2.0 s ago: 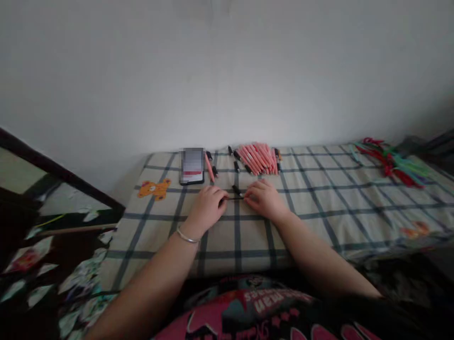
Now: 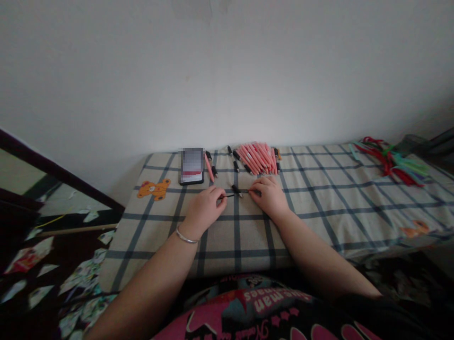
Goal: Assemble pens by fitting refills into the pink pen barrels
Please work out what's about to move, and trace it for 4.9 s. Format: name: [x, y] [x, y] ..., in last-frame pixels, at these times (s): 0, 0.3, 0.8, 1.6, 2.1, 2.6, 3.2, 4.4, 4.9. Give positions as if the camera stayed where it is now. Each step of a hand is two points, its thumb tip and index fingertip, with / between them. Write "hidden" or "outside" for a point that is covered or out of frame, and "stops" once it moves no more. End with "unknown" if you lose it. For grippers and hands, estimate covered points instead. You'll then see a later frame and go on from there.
left hand: [224, 198]/[224, 199] [224, 199]/[224, 199] [224, 199]/[224, 199] [226, 200]/[226, 200] [228, 201]/[228, 201] [223, 197]/[224, 197] [217, 194]/[216, 194] [218, 194]/[217, 195] [223, 198]/[223, 198]
right hand: [250, 191]/[248, 192] [250, 191]/[248, 192] [248, 193]/[246, 193] [245, 196]/[242, 196] [242, 199]/[240, 198] [242, 198]/[240, 190] [243, 194]/[243, 192] [250, 192]/[250, 191] [251, 191]/[248, 188]

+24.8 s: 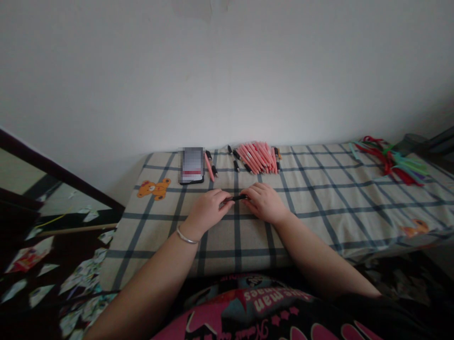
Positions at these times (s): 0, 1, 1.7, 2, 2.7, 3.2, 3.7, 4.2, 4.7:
thin black pen: [233, 198] [234, 199] [233, 193] [233, 195] [233, 195] [233, 195] [234, 196] [230, 186] [228, 188]
black pen cap: [241, 197] [239, 199] [241, 192] [241, 194] [241, 194] [241, 195] [241, 196] [245, 187] [244, 189]
left hand: [232, 203]/[231, 201] [230, 202]/[231, 199] [227, 197]/[229, 194] [228, 199]/[229, 195] [228, 199]/[230, 195] [228, 199]/[229, 196] [229, 199]/[230, 197] [210, 180]/[218, 180] [207, 184]/[219, 188]
right hand: [243, 201]/[241, 196] [242, 200]/[247, 206] [245, 195]/[243, 190] [245, 196]/[245, 197] [245, 197]/[243, 194] [245, 196]/[245, 197] [245, 197]/[245, 200] [251, 188]/[247, 189] [247, 190]/[246, 190]

